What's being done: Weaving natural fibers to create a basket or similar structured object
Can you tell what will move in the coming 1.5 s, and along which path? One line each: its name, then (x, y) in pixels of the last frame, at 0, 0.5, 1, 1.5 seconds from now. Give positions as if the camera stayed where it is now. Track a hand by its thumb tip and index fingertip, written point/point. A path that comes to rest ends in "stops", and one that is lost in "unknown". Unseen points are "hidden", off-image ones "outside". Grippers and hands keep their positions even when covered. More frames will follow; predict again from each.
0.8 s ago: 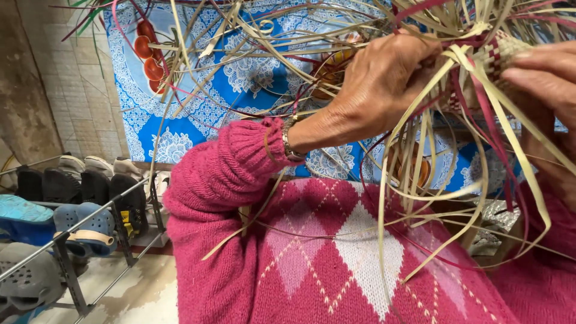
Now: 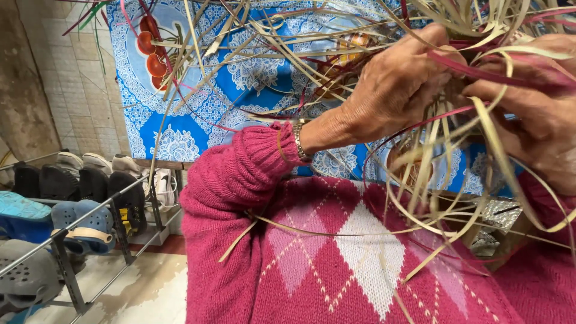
partly woven cream and red fiber basket: (486, 56) (508, 47) (524, 63) (510, 64)
left hand: (441, 69)/(456, 74) (462, 74)/(466, 76) (485, 95)/(482, 86) (477, 104)/(484, 87)
right hand: (468, 108)/(465, 85) (472, 102)/(473, 84) (484, 103)/(490, 96) (505, 94)/(517, 72)

